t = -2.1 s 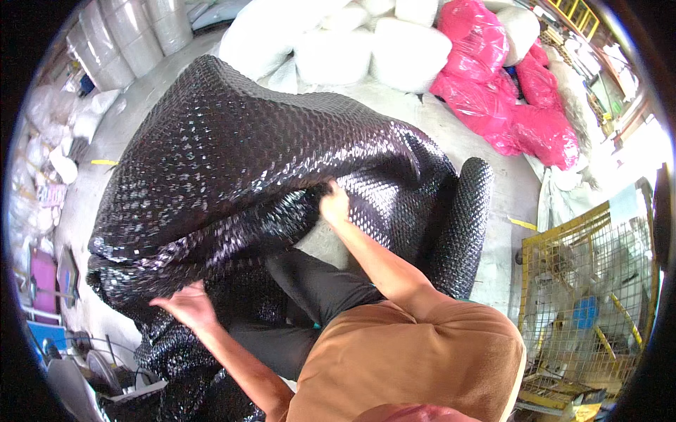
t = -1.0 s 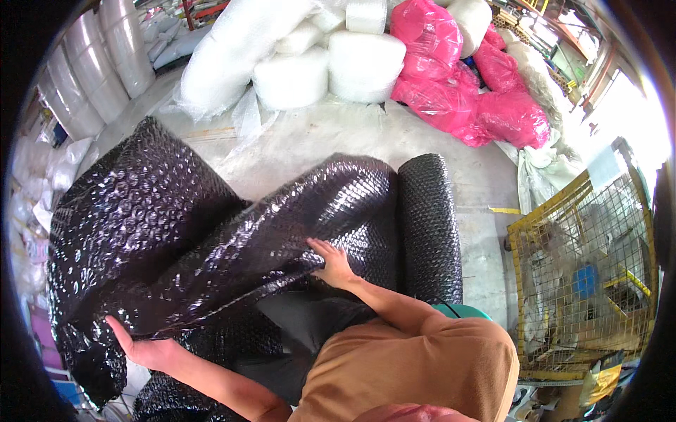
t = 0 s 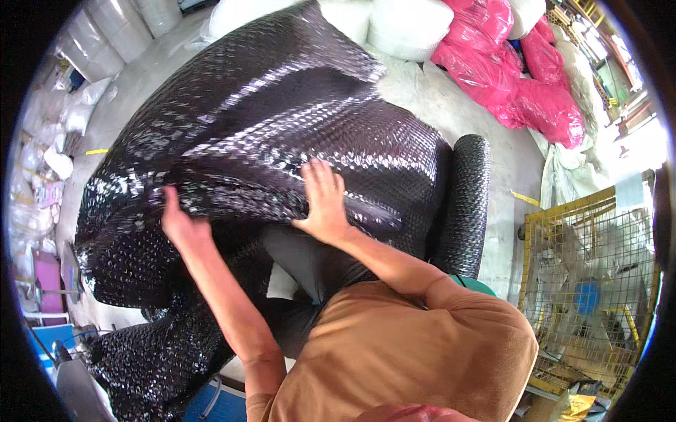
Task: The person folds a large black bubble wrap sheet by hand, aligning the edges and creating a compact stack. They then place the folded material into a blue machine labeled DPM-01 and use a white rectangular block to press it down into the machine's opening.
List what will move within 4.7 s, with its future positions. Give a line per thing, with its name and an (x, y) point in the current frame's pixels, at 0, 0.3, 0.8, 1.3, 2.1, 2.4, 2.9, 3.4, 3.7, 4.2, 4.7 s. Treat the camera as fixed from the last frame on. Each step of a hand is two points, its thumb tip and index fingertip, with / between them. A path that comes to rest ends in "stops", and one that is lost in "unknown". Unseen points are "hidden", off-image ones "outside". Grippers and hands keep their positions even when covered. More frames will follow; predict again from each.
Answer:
large black bubble wrap sheet: (254, 179) (248, 178) (204, 239) (178, 287) (225, 220) (278, 202) (281, 198) (303, 189) (269, 154) (188, 179) (165, 227)
left hand: (166, 185)/(175, 176) (82, 233)/(92, 212) (323, 223)/(319, 212) (316, 206)/(267, 189) (290, 205)/(288, 199) (288, 197)/(292, 196) (261, 184)/(258, 182) (195, 178)/(190, 177) (81, 206)/(92, 195) (44, 324)/(48, 312) (95, 232)/(98, 224)
right hand: (292, 219)/(308, 164) (348, 217)/(344, 205) (363, 142)/(357, 132) (199, 173)/(184, 168) (368, 170)/(373, 161) (458, 239)/(465, 237) (426, 277)/(435, 281) (438, 244)/(439, 253) (416, 176)/(411, 177) (308, 199)/(305, 179) (323, 202)/(325, 203)

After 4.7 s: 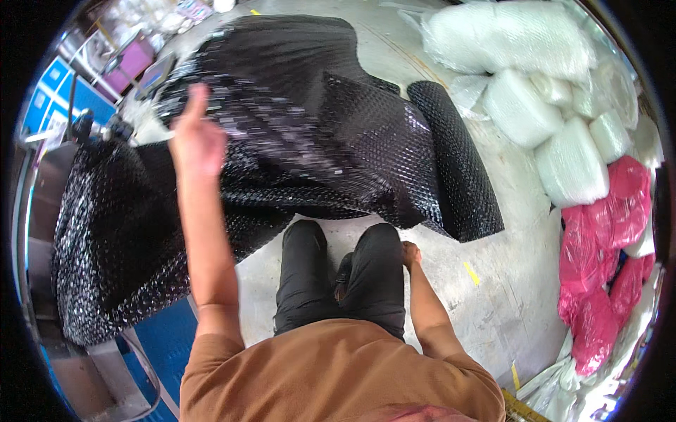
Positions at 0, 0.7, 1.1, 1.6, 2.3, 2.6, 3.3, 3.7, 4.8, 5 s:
large black bubble wrap sheet: (275, 158) (216, 204) (191, 215) (202, 222) (244, 194) (259, 196) (292, 171) (299, 188) (288, 154) (285, 151)
left hand: (197, 90)/(208, 85) (319, 224)/(321, 206) (310, 230)/(314, 212) (317, 240)/(321, 218) (343, 240)/(342, 217) (309, 180)/(305, 171) (294, 194)/(299, 181) (346, 264)/(350, 246) (227, 102)/(219, 88) (331, 196)/(328, 177)
right hand: (398, 244)/(399, 246) (379, 206)/(386, 187) (357, 218)/(360, 200) (363, 248)/(370, 218) (314, 231)/(324, 223) (332, 241)/(359, 199) (415, 233)/(415, 240) (349, 235)/(358, 219) (409, 252)/(415, 244) (410, 240)/(417, 234)

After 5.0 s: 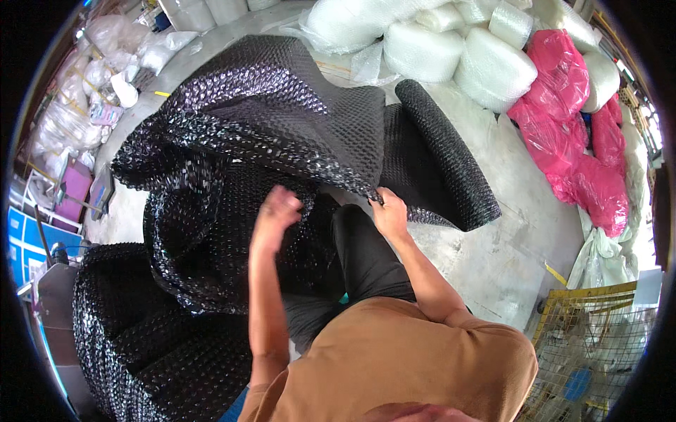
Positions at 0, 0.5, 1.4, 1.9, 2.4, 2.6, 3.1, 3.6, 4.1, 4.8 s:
large black bubble wrap sheet: (238, 185) (269, 190) (224, 234) (225, 222) (187, 168) (213, 184) (224, 219) (262, 181) (283, 185) (297, 157)
left hand: (287, 198)/(280, 188) (244, 172)/(249, 165) (223, 285)/(222, 291) (205, 253)/(207, 252) (101, 58)/(82, 64) (204, 117)/(197, 112) (376, 231)/(362, 207) (185, 179)/(197, 161) (352, 231)/(338, 209) (197, 161)/(209, 142)
right hand: (370, 201)/(373, 193) (326, 235)/(337, 192) (404, 194)/(403, 183) (435, 185)/(427, 172) (429, 193)/(429, 183) (419, 192)/(417, 180) (358, 193)/(355, 181) (363, 218)/(382, 182) (340, 193)/(333, 175) (401, 215)/(400, 207)

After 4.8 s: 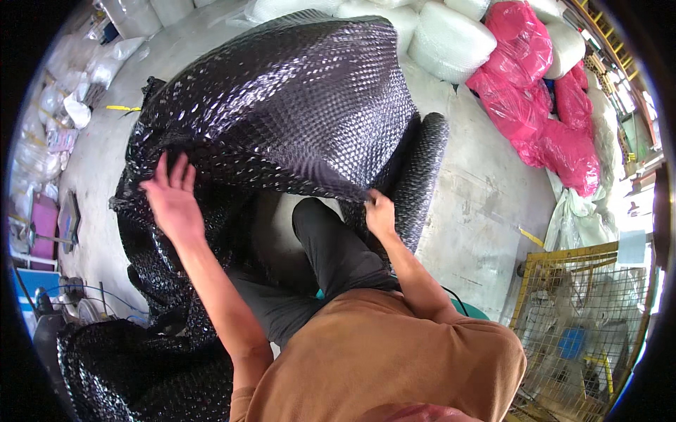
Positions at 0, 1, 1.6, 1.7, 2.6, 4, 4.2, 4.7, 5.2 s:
large black bubble wrap sheet: (248, 158) (277, 158) (304, 175) (305, 175) (187, 274) (267, 192) (266, 196) (236, 200) (239, 212)
left hand: (142, 183)/(153, 158) (196, 126)/(223, 92) (336, 186)/(339, 189) (327, 182)/(337, 183) (385, 217)/(348, 185) (314, 213)/(300, 196) (307, 220)/(296, 205) (307, 206)/(309, 192) (202, 223)/(207, 204)
right hand: (368, 202)/(366, 194) (365, 213)/(374, 205) (285, 235)/(261, 214) (278, 247)/(257, 224) (400, 140)/(391, 122) (268, 266)/(267, 252) (270, 284)/(272, 265) (258, 280)/(238, 234) (379, 205)/(375, 194)

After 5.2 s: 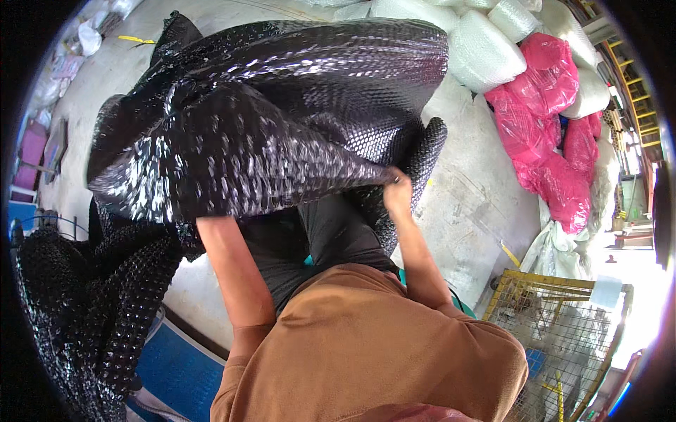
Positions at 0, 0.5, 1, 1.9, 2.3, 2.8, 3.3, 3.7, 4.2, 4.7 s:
large black bubble wrap sheet: (243, 153) (250, 157) (212, 135) (212, 139) (202, 157) (193, 147) (198, 142) (198, 156) (201, 151) (193, 139)
left hand: (201, 155)/(211, 136) (330, 170)/(326, 156) (149, 169)/(165, 137) (191, 150)/(193, 126) (330, 197)/(307, 162) (240, 151)/(233, 142) (320, 192)/(298, 164) (257, 165)/(265, 145) (251, 168)/(224, 139) (223, 141)/(234, 130)
right hand: (387, 181)/(385, 169) (270, 226)/(235, 192) (372, 185)/(368, 172) (333, 194)/(340, 173) (364, 128)/(362, 108) (290, 191)/(303, 143) (352, 152)/(352, 139) (240, 217)/(237, 163) (370, 164)/(367, 151) (259, 181)/(272, 124)

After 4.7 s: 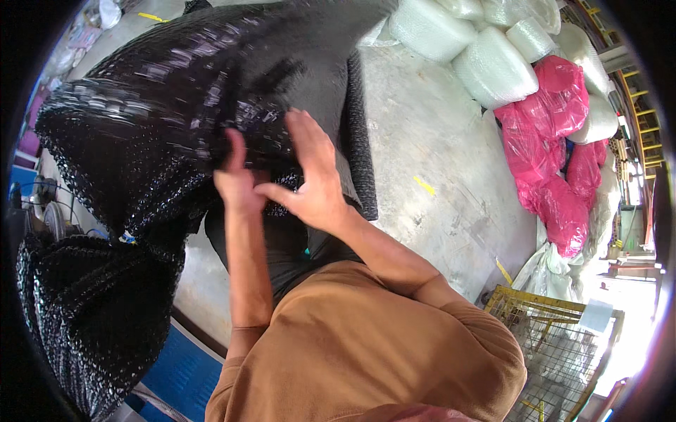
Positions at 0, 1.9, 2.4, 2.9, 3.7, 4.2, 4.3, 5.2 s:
large black bubble wrap sheet: (195, 132) (184, 169) (192, 146) (197, 152) (165, 194) (161, 202) (159, 205) (156, 228)
left hand: (229, 137)/(242, 125) (307, 195)/(292, 171) (235, 142)/(232, 126) (139, 202)/(150, 168) (224, 184)/(226, 175) (232, 207)/(227, 195) (231, 212)/(226, 198) (204, 216)/(166, 208)
right hand: (268, 188)/(289, 125) (321, 151)/(325, 148) (307, 201)/(333, 151) (414, 145)/(415, 140) (308, 145)/(309, 139) (281, 205)/(285, 173) (279, 207)/(283, 178) (268, 245)/(276, 236)

